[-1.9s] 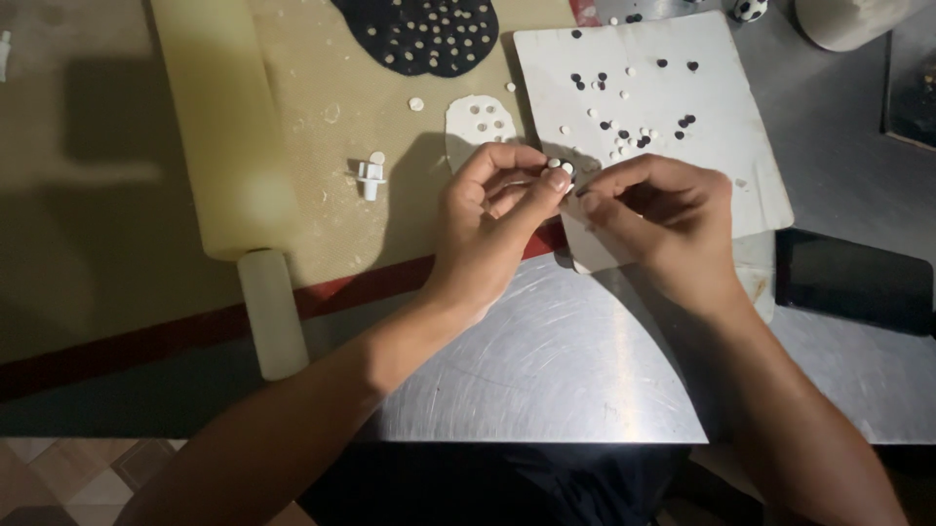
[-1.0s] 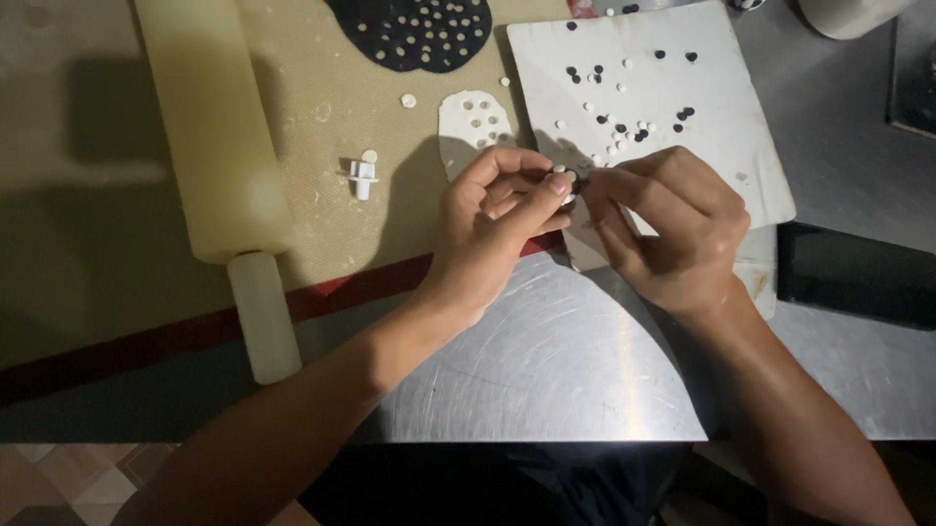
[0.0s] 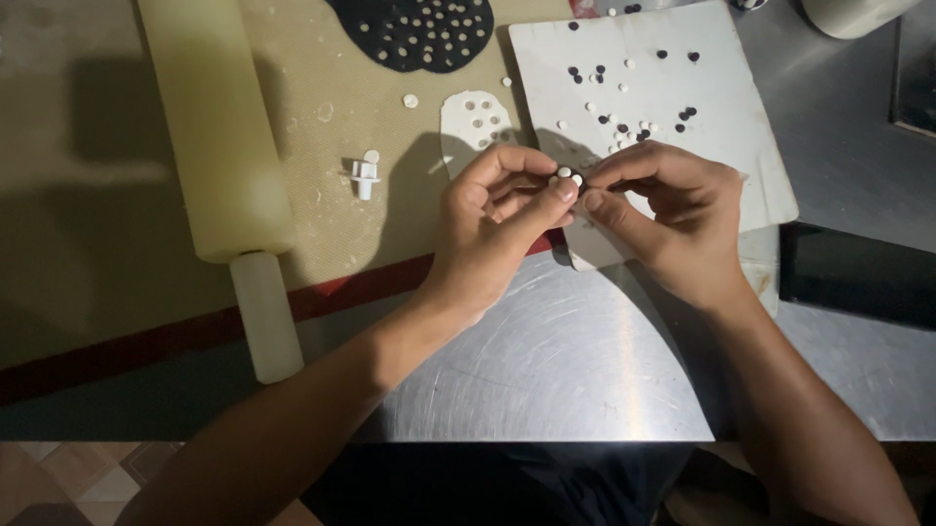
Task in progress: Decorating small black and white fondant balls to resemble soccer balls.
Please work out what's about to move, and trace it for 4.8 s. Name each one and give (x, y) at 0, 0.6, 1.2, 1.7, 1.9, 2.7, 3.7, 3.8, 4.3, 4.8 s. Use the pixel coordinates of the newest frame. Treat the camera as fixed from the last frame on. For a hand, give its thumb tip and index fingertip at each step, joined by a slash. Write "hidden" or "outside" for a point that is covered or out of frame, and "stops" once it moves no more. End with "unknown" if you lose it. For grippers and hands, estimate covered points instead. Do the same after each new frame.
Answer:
black and white fondant soccer ball: (569, 180) (569, 181) (567, 180) (577, 175) (579, 177) (593, 186) (536, 139) (525, 132) (546, 151) (557, 159)
left hand: (565, 187)/(559, 175) (569, 192)/(560, 175) (557, 187)/(564, 161) (558, 186)/(569, 152) (562, 187)/(573, 155) (598, 215)/(596, 147) (542, 169)/(541, 131) (530, 145)/(528, 116) (551, 167)/(552, 136) (564, 176)/(563, 145)
right hand: (591, 201)/(593, 183) (586, 203)/(592, 185) (593, 193)/(598, 176) (596, 189)/(600, 171) (598, 188)/(602, 170) (618, 180)/(619, 168) (714, 133)/(704, 133) (778, 86)/(769, 84) (665, 116)/(664, 99) (662, 128)/(659, 113)

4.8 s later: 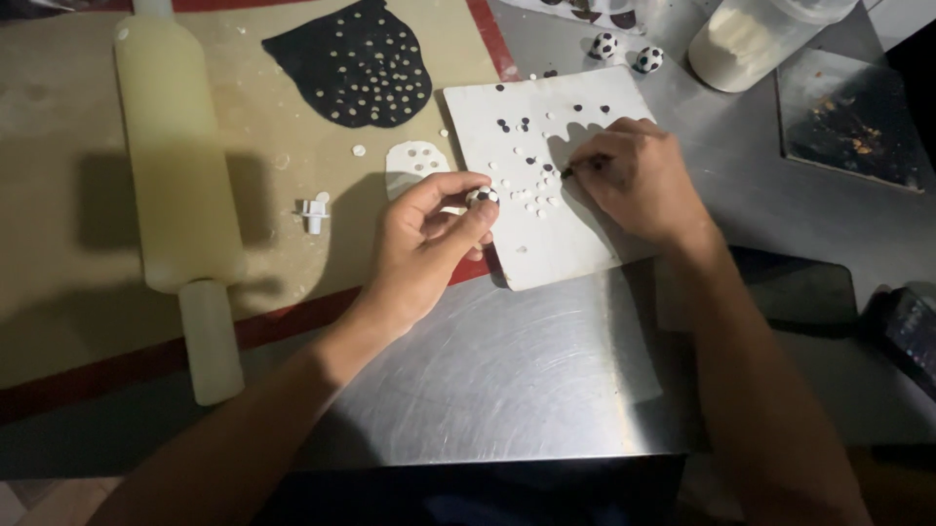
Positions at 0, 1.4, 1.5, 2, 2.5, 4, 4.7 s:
black and white fondant soccer ball: (484, 199) (503, 228) (503, 228) (506, 226) (503, 217) (481, 216) (487, 220)
left hand: (490, 212)/(490, 188) (509, 250)/(509, 205) (509, 249)/(510, 205) (509, 247)/(513, 204) (504, 238)/(508, 199) (491, 225)/(491, 207) (501, 235)/(502, 210)
right hand: (579, 173)/(574, 161) (533, 238)/(527, 226) (533, 238)/(527, 226) (533, 232)/(536, 218) (531, 223)/(530, 210) (610, 166)/(565, 157) (588, 153)/(580, 145)

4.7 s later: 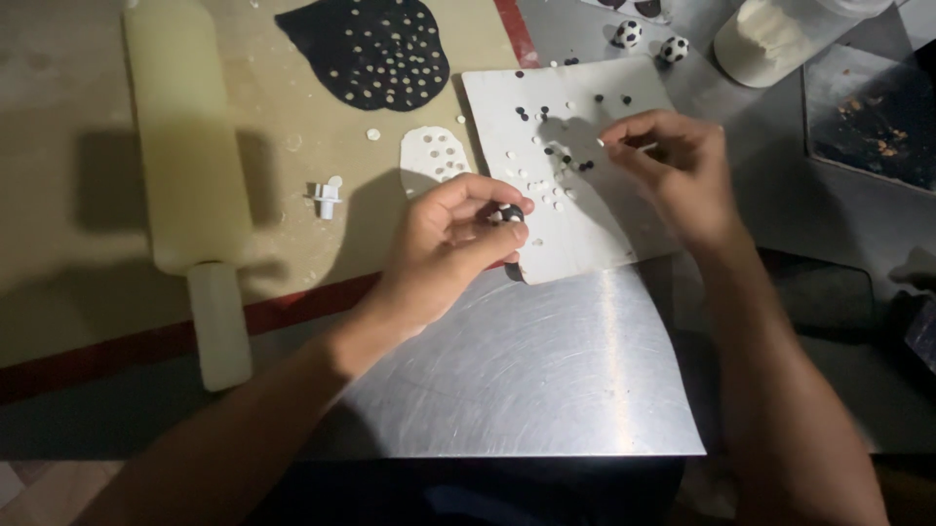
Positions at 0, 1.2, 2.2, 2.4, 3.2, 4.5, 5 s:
black and white fondant soccer ball: (507, 216) (500, 200) (506, 205) (513, 219) (516, 223) (523, 231) (528, 226)
left hand: (521, 232)/(523, 206) (515, 217)/(510, 169) (518, 226)/(518, 183) (522, 240)/(525, 199) (522, 241)/(531, 203) (525, 251)/(547, 206) (530, 248)/(548, 192)
right hand: (613, 151)/(605, 142) (532, 242)/(524, 219) (528, 238)/(516, 225) (551, 214)/(541, 207) (547, 230)/(546, 207) (546, 233)/(541, 198) (550, 227)/(545, 189)

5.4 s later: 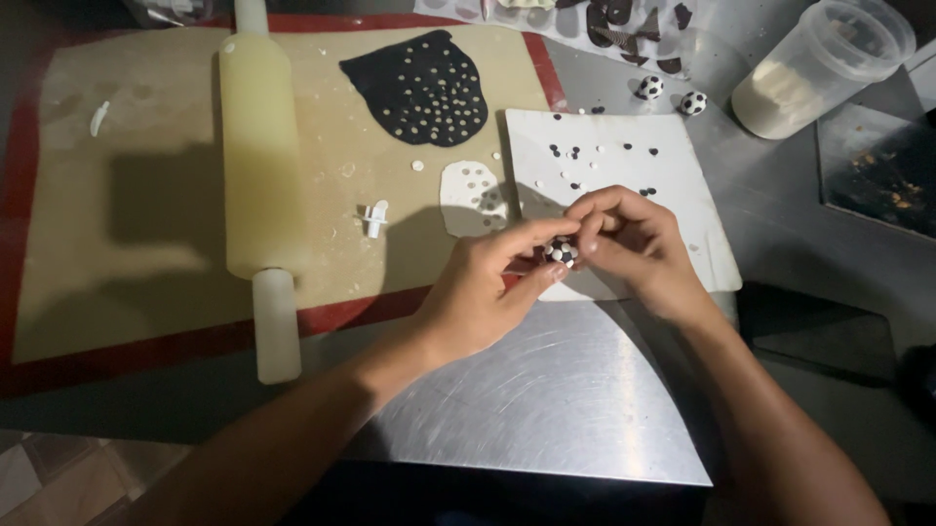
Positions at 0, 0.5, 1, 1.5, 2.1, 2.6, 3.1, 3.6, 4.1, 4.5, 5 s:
black and white fondant soccer ball: (562, 253) (556, 245) (555, 240) (547, 244) (559, 246) (559, 249) (554, 243) (508, 194) (515, 205) (538, 222) (538, 224)
left hand: (562, 271)/(577, 222) (557, 262)/(572, 213) (554, 259)/(569, 215) (564, 268)/(561, 219) (562, 277)/(559, 224) (557, 271)/(558, 222) (566, 263)/(565, 218) (528, 214)/(517, 171) (530, 222)/(522, 181) (549, 240)/(551, 203) (548, 248)/(549, 209)
right hand: (581, 246)/(574, 218) (579, 238)/(562, 212) (575, 236)/(558, 215) (580, 240)/(566, 216) (570, 261)/(565, 235) (572, 264)/(565, 234) (617, 220)/(596, 213) (646, 188)/(632, 162) (620, 197)/(597, 162) (631, 199)/(600, 163) (630, 172)/(635, 169)

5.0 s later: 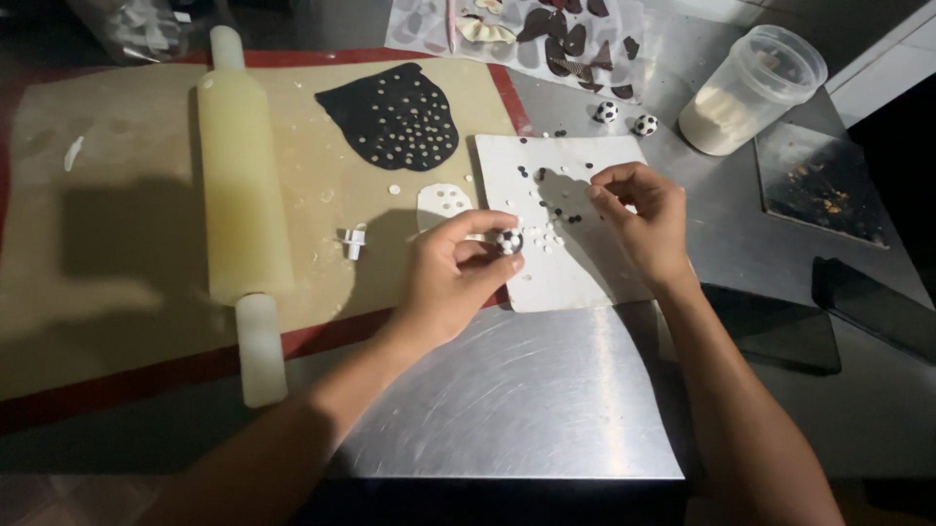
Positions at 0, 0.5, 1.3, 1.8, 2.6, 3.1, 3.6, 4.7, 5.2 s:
left hand: (519, 263)/(518, 226) (510, 250)/(506, 218) (519, 265)/(519, 224) (509, 249)/(502, 214) (504, 248)/(496, 212) (504, 247)/(496, 210) (504, 249)/(496, 212) (508, 255)/(504, 222) (508, 256)/(502, 223)
right hand: (591, 191)/(595, 188) (573, 202)/(567, 187) (554, 248)/(549, 240) (585, 270)/(575, 263) (559, 192)/(551, 177) (531, 172)/(529, 159) (536, 164)/(538, 160) (582, 189)/(593, 180) (596, 173)/(587, 172)

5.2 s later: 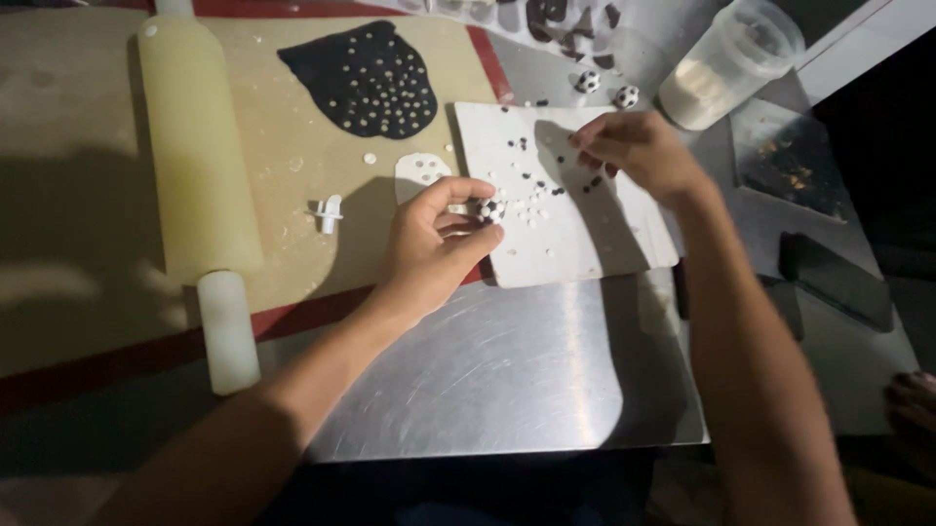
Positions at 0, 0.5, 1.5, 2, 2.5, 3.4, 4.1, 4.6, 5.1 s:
black and white fondant soccer ball: (490, 210) (493, 215) (507, 220) (509, 223) (510, 222) (508, 226) (500, 219) (497, 228) (506, 240)
left hand: (497, 232)/(490, 198) (501, 235)/(496, 200) (511, 243)/(512, 202) (512, 244)/(515, 204) (511, 239)/(517, 204) (509, 240)/(517, 210) (503, 236)/(506, 206) (504, 240)/(505, 206) (514, 260)/(517, 226)
right hand: (582, 148)/(572, 147) (573, 169)/(563, 154) (543, 228)/(538, 215) (535, 232)/(533, 223) (531, 230)/(532, 225) (533, 231)/(541, 229) (556, 216)/(563, 215) (624, 142)/(619, 130) (574, 149)/(569, 133)

